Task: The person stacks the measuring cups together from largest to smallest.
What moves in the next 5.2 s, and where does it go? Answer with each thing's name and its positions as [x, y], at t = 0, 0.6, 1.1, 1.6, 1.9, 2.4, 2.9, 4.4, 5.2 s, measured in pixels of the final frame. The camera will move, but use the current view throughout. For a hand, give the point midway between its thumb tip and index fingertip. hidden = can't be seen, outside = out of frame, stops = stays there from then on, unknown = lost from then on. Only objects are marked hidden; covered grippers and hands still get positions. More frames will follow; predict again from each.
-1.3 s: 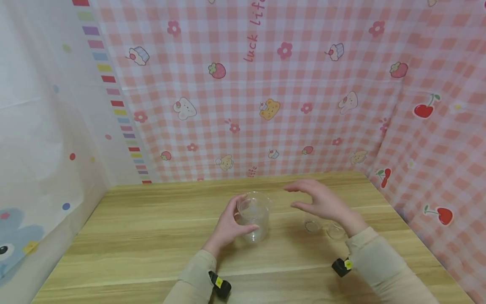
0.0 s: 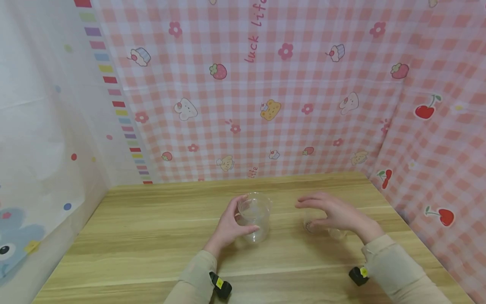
medium clear measuring cup: [314, 220] [314, 220] [314, 220] [314, 220] [314, 220] [315, 221] [314, 222] [305, 213] [301, 199]
right hand: [299, 212] [304, 217] [306, 218] [307, 218] [308, 217] [307, 217] [306, 215] [299, 202] [293, 192]

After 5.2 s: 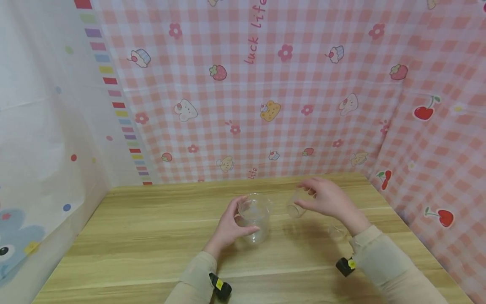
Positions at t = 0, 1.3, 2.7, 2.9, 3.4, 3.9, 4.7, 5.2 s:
medium clear measuring cup: [301, 200] [280, 194] [260, 199] [259, 201] [257, 205] [255, 209] [254, 213] [253, 214]
right hand: [293, 193] [274, 184] [254, 189] [254, 192] [251, 195] [249, 199] [247, 204] [245, 205]

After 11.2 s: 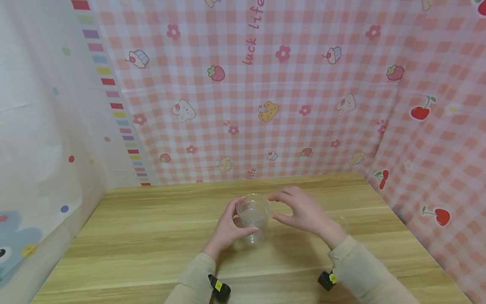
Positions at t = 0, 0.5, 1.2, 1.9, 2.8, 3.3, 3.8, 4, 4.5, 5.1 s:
right hand: [268, 206] [278, 208] [288, 210] [302, 214] [319, 221] [325, 222] [327, 218] stops

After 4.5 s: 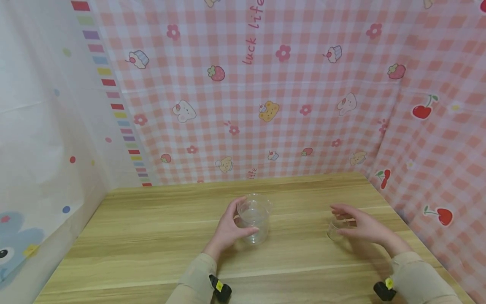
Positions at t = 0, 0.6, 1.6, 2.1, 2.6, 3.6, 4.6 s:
small clear measuring cup: [336, 228] [337, 228] [334, 229] [325, 223] [315, 218] [295, 202] [273, 192]
right hand: [328, 215] [328, 218] [328, 219] [323, 213] [313, 210] [295, 194] [274, 184]

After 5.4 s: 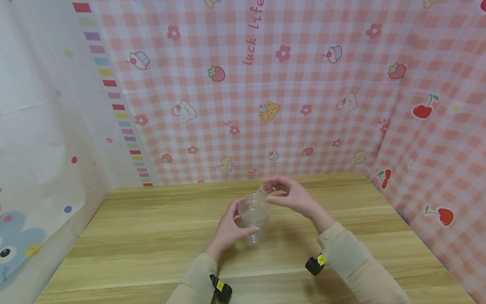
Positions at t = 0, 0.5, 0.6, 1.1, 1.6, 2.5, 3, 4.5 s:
small clear measuring cup: [260, 196] [256, 203] [255, 204] [253, 208] [252, 211] [251, 213] [251, 214] [250, 217]
right hand: [263, 190] [257, 195] [256, 196] [252, 202] [251, 205] [250, 208] stops

